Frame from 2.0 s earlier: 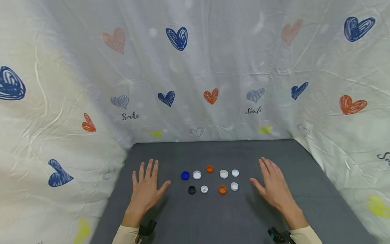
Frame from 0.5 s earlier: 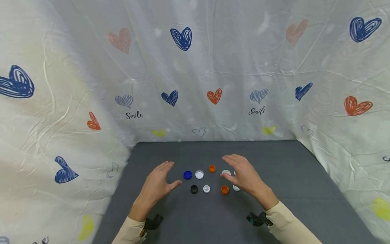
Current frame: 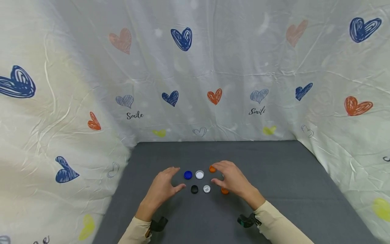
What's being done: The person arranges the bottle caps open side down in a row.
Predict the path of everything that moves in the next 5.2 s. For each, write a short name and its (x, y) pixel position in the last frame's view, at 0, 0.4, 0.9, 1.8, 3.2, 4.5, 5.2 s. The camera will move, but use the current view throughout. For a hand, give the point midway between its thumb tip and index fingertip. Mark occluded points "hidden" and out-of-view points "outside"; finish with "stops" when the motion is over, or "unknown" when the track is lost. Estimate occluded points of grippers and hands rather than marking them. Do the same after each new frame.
black bottle cap: (194, 189) (194, 189) (194, 189) (194, 189) (198, 181) (198, 182) (199, 186)
left hand: (181, 178) (185, 183) (188, 187) (191, 190) (194, 182) (194, 184) (195, 186)
right hand: (210, 175) (205, 179) (201, 184) (197, 189) (198, 182) (201, 183) (199, 187)

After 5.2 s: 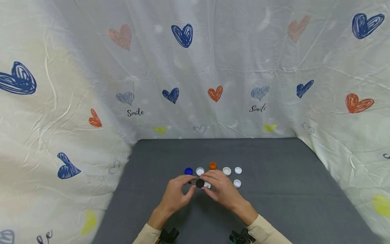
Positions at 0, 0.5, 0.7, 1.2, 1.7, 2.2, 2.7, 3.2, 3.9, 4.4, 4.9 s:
black bottle cap: (200, 183) (191, 191) (186, 195) (183, 198) (182, 201) (182, 202) (183, 202) hidden hidden hidden hidden
left hand: (195, 183) (188, 192) (183, 195) (180, 199) (180, 201) (178, 199) (185, 186) (194, 180) (203, 184) (203, 186) (203, 188)
right hand: (199, 184) (191, 192) (186, 196) (183, 199) (182, 201) (184, 200) (193, 188) (205, 180) (210, 182) (209, 185) (208, 187)

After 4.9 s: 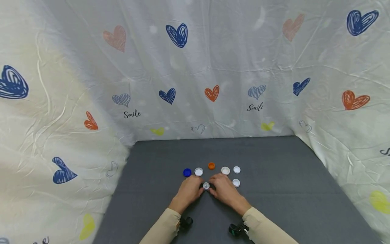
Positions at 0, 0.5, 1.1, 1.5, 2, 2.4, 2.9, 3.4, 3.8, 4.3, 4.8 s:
white bottle cap with printed top: (206, 186) (207, 185) (207, 179) (207, 176) (209, 176) (209, 175) (207, 174) (206, 176) (207, 177) (207, 178) (204, 187)
left hand: (202, 189) (202, 188) (204, 180) (204, 178) (205, 177) (205, 175) (204, 176) (204, 178) (205, 179) (205, 180) (201, 188)
right hand: (207, 187) (207, 186) (207, 180) (207, 177) (208, 177) (208, 176) (209, 175) (208, 177) (207, 179) (207, 180) (203, 189)

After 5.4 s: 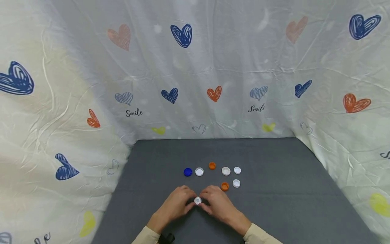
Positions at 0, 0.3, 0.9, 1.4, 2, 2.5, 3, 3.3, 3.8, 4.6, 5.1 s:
orange bottle cap: (225, 186) (225, 186) (225, 186) (225, 186) (225, 186) (225, 186) (225, 186) (225, 186) (225, 185) (221, 176) (218, 173)
left hand: (196, 202) (195, 204) (196, 204) (199, 189) (214, 179) (220, 183) (220, 187) (220, 188) (220, 187) (219, 177) (216, 174)
right hand: (197, 202) (197, 205) (197, 205) (208, 191) (224, 178) (228, 182) (227, 186) (226, 188) (225, 187) (220, 178) (218, 175)

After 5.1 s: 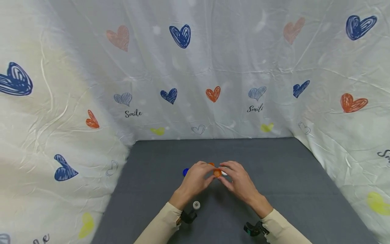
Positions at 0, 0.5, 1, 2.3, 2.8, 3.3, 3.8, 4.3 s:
orange bottle cap: (218, 173) (217, 171) (217, 170) (218, 173) (219, 182) (215, 195) (213, 204) (211, 208)
left hand: (216, 174) (214, 172) (213, 171) (215, 175) (216, 183) (212, 196) (210, 205) (209, 209)
right hand: (217, 175) (217, 174) (218, 172) (218, 176) (219, 184) (214, 196) (212, 206) (211, 210)

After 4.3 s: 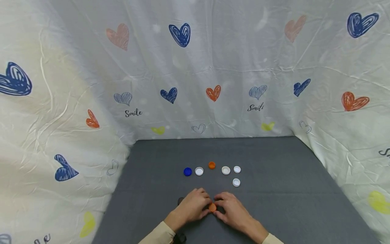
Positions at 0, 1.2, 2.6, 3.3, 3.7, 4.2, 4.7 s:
white bottle cap: (236, 182) (236, 182) (236, 182) (237, 182) (235, 180) (233, 176) (227, 174)
left hand: (210, 208) (226, 179) (231, 186) (232, 185) (232, 182) (230, 176) (224, 175)
right hand: (212, 210) (234, 182) (239, 183) (238, 184) (236, 181) (233, 177) (227, 176)

